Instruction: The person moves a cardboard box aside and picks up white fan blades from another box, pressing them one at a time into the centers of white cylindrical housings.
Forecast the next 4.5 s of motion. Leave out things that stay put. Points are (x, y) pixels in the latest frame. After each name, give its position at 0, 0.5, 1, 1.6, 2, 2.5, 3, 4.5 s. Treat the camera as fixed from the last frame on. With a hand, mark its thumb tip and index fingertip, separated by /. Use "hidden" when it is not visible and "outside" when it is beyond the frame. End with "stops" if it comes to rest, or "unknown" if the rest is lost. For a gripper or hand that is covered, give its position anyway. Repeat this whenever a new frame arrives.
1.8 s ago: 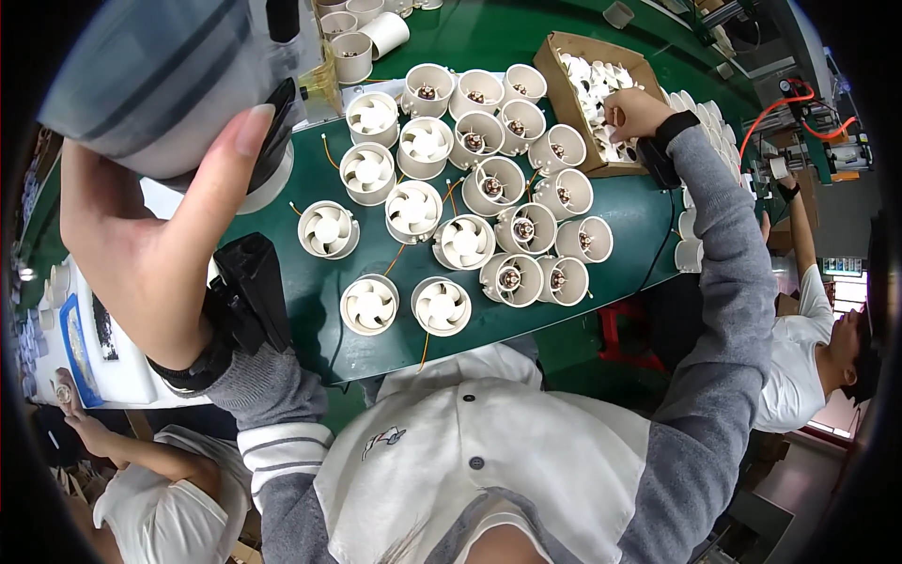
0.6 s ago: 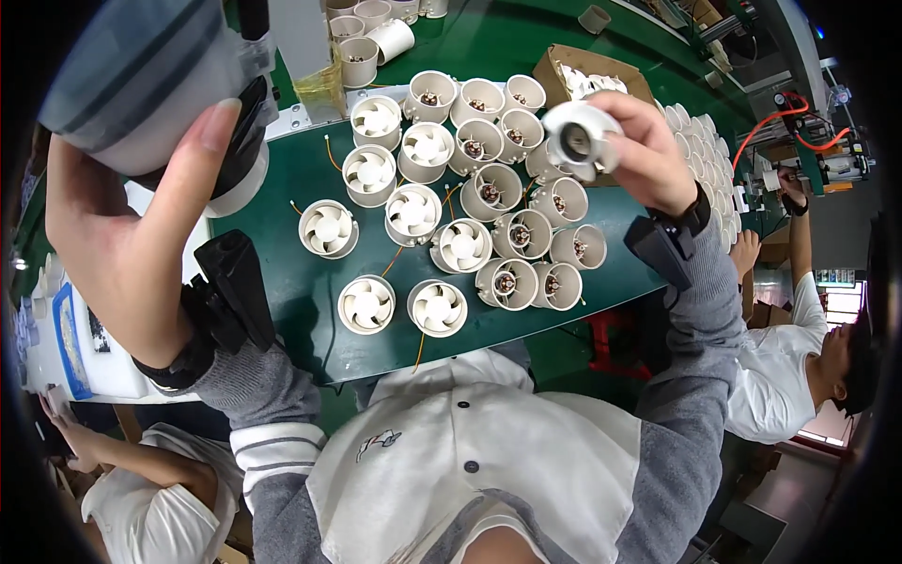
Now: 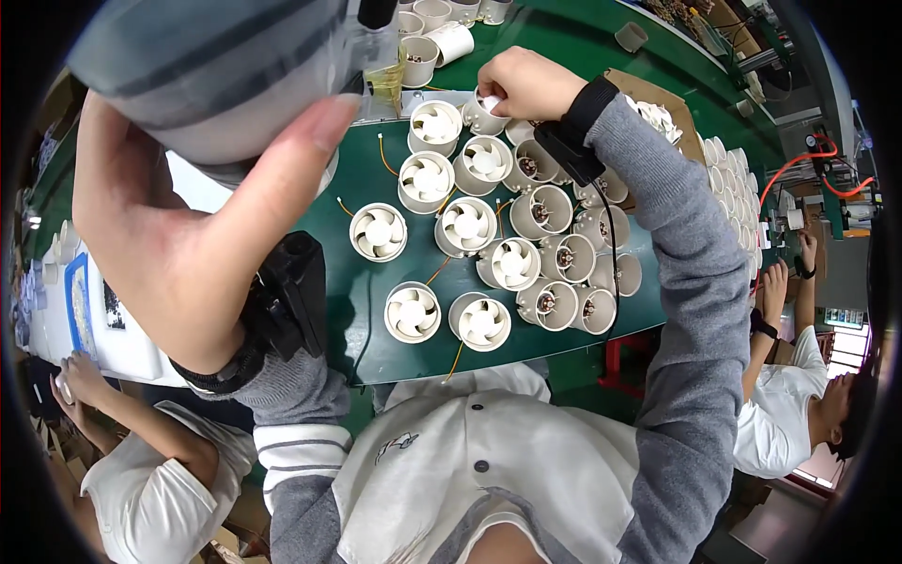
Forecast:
translucent hanging tool with green cap and black tape: (225, 73) (223, 58) (232, 41) (229, 28) (251, 40) (276, 54) (259, 48) (698, 59)
white fan blade: hidden hidden hidden (633, 129) (668, 143) (531, 157) stops
left hand: (280, 127)/(205, 58) (329, 101)/(234, 12) (333, 85)/(247, 12) (351, 97)/(257, 4) unknown
right hand: (494, 104)/(489, 90) (637, 110)/(637, 99) (643, 148)/(647, 130) (645, 144)/(641, 129) (678, 167)/(665, 137) (554, 166)/(550, 144) (563, 162)/(563, 156) (693, 178)/(693, 163)

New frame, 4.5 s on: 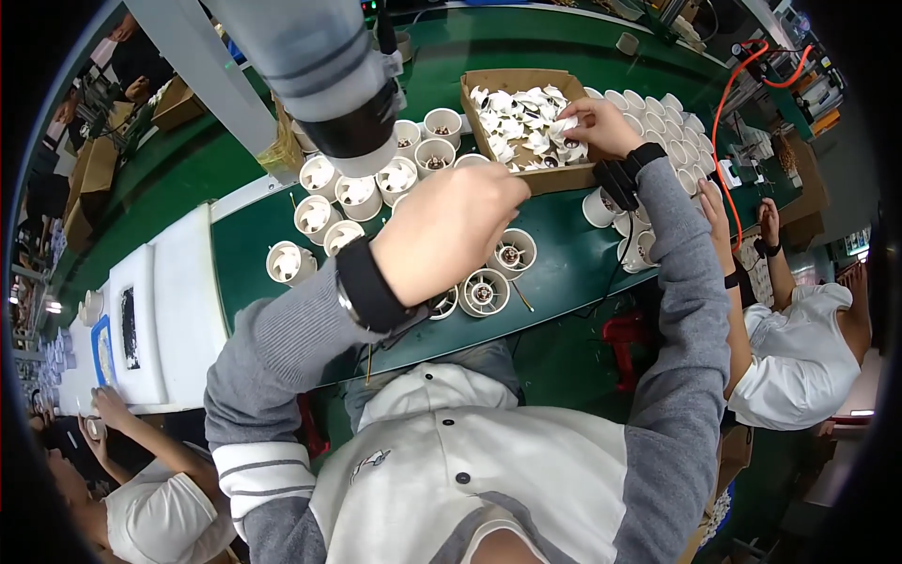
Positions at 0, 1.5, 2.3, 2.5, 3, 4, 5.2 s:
white fan blade: hidden (431, 347) (438, 358) (441, 314) hidden hidden hidden
white fan blade: (565, 130) (567, 259) (525, 317) (487, 292) stops
left hand: (501, 218)/(510, 193) (441, 371)/(438, 341) (428, 376)/(426, 359) (430, 330)/(434, 320) (428, 305)/(431, 303) (533, 142)/(533, 134) (582, 240)/(586, 235)
right hand: (566, 135)/(562, 121) (567, 273)/(569, 259) (524, 348)/(516, 316) (501, 311)/(492, 293) (492, 303)/(487, 291) (576, 161)/(573, 147) (607, 281)/(617, 271)

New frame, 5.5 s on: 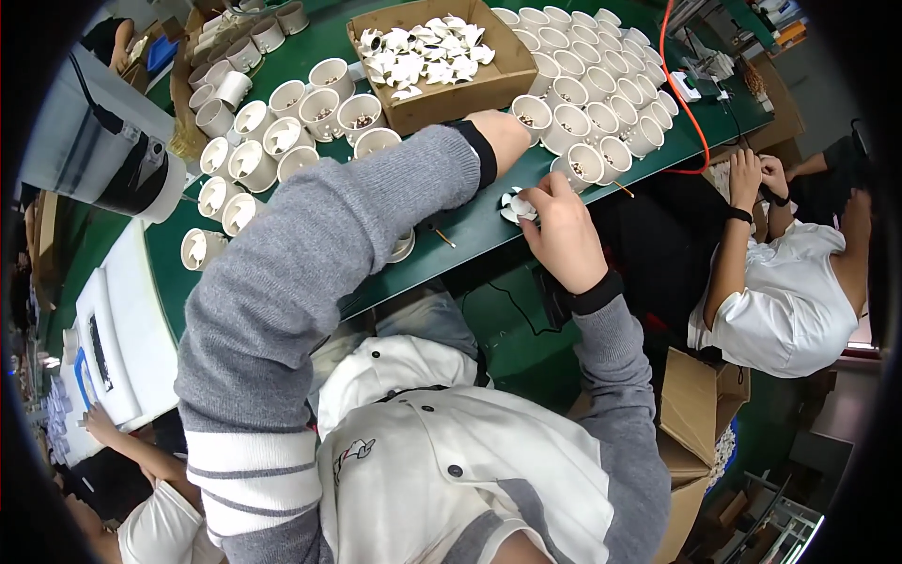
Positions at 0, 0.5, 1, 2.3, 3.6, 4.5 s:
white fan blade: hidden hidden (607, 180) (281, 217) hidden hidden
white fan blade: (517, 206) (512, 195) (609, 248) (364, 189) hidden (287, 174)
left hand: (496, 152)/(500, 150) (508, 142)/(506, 138) (556, 193)/(575, 158) (280, 244)/(272, 231) (296, 210)/(297, 204) (309, 209)/(309, 210)
right hand: (527, 215)/(530, 196) (531, 201)/(530, 188) (606, 263)/(609, 219) (374, 201)/(360, 166) (284, 172)/(276, 167) (310, 87)/(298, 82)

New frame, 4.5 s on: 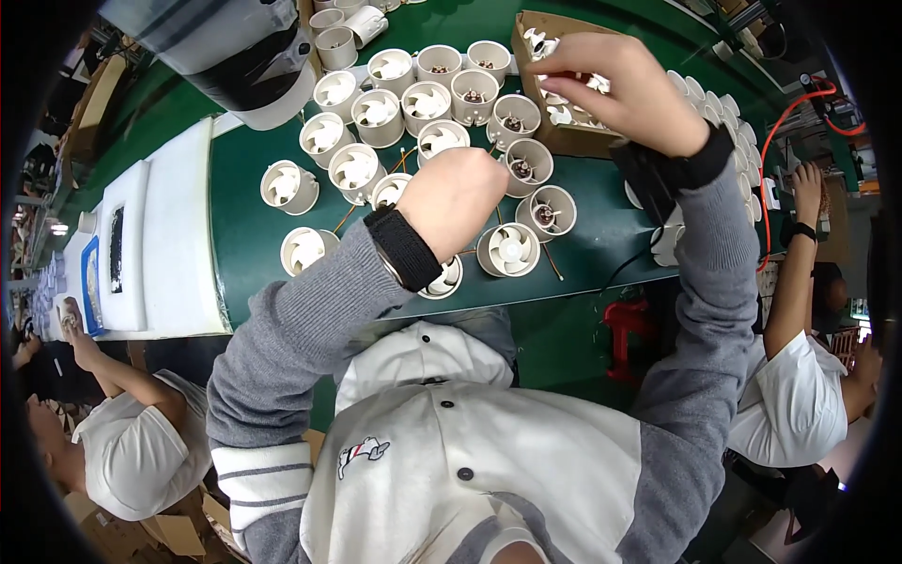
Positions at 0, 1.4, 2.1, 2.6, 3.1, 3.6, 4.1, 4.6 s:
white fan blade: hidden hidden (708, 72) (579, 286) (539, 160) stops
white fan blade: hidden (628, 84) (731, 260) (674, 310) (558, 211) (553, 209) stops
left hand: (481, 195)/(478, 195) (600, 103)/(610, 98) (708, 81)/(710, 67) (582, 352)/(615, 290) (533, 159)/(541, 152) (548, 158)/(552, 157) (545, 163)/(544, 162) (580, 161)/(578, 153)
right hand: (556, 86)/(542, 72) (641, 112)/(649, 98) (761, 302)/(737, 252) (698, 373)/(698, 321) (576, 239)/(591, 223) (569, 229)/(583, 215) (558, 230)/(569, 207) (572, 228)/(573, 214)

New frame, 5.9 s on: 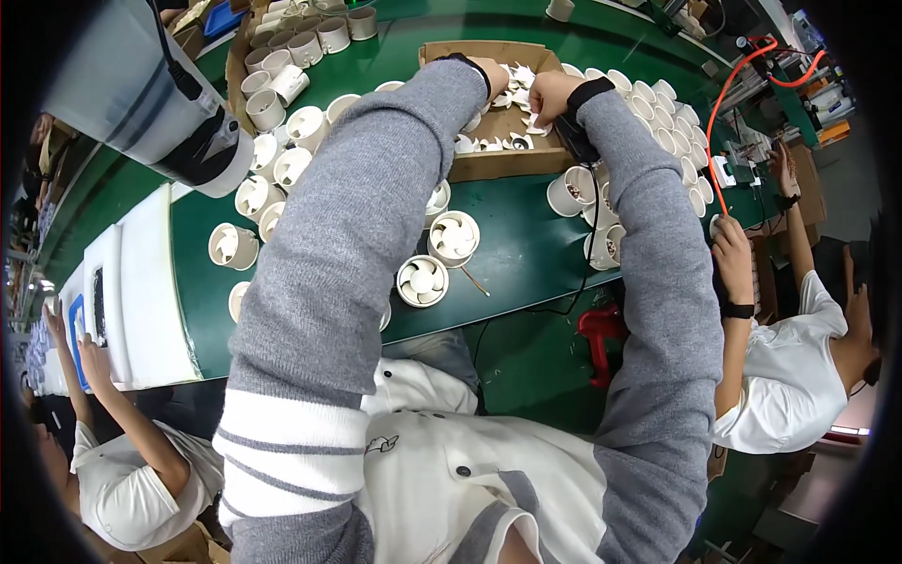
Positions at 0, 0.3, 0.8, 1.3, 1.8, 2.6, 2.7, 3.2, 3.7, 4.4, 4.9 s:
white fan blade: hidden hidden hidden hidden (635, 161) (327, 263) (298, 278) (358, 289) (396, 115) hidden hidden
white fan blade: hidden (540, 117) (579, 75) (671, 161) (747, 356) (311, 219) (350, 177) (358, 163) (378, 182) (397, 173) (391, 171)
left hand: (467, 110)/(479, 98) (454, 126)/(475, 109) (471, 117)/(490, 107) (513, 98)/(520, 83) (578, 278)/(594, 129) (269, 315)/(271, 266) (263, 324)/(260, 283) (317, 319)/(315, 286) (362, 128)/(363, 112) (369, 127)/(379, 117) (379, 126)/(389, 115)
right hand: (539, 130)/(539, 114) (543, 125)/(543, 107) (595, 102)/(591, 76) (664, 187)/(659, 135) (748, 312)/(692, 145) (393, 186)/(391, 153) (401, 162)/(400, 142) (409, 158)/(403, 149) (407, 169)/(399, 152) (423, 164)/(415, 150) (419, 159)/(412, 149)

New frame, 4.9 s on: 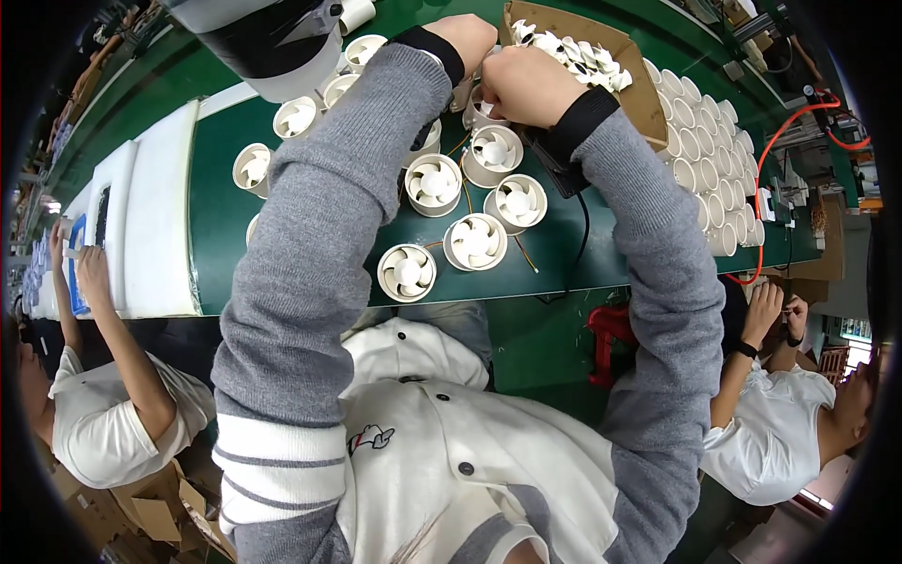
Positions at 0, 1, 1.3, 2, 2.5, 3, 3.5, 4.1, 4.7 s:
white fan blade: hidden hidden hidden hidden hidden (707, 52) (558, 341) (453, 74) (413, 6)
white fan blade: hidden hidden hidden (609, 94) (660, 29) (764, 137) (758, 164) (494, 7) (458, 16)
left hand: (461, 64)/(474, 55) (521, 21)/(519, 14) (578, 51)/(576, 46) (586, 76)/(579, 66) (575, 61)/(576, 60) (692, 45)/(686, 36) (505, 347)/(493, 298) outside (399, 7)/outside
right hand: (500, 107)/(495, 95) (614, 76)/(610, 62) (602, 91)/(597, 70) (611, 101)/(604, 86) (658, 39)/(659, 28) (776, 165)/(774, 127) (781, 204)/(762, 124) (502, 10)/outside (472, 20)/(468, 10)

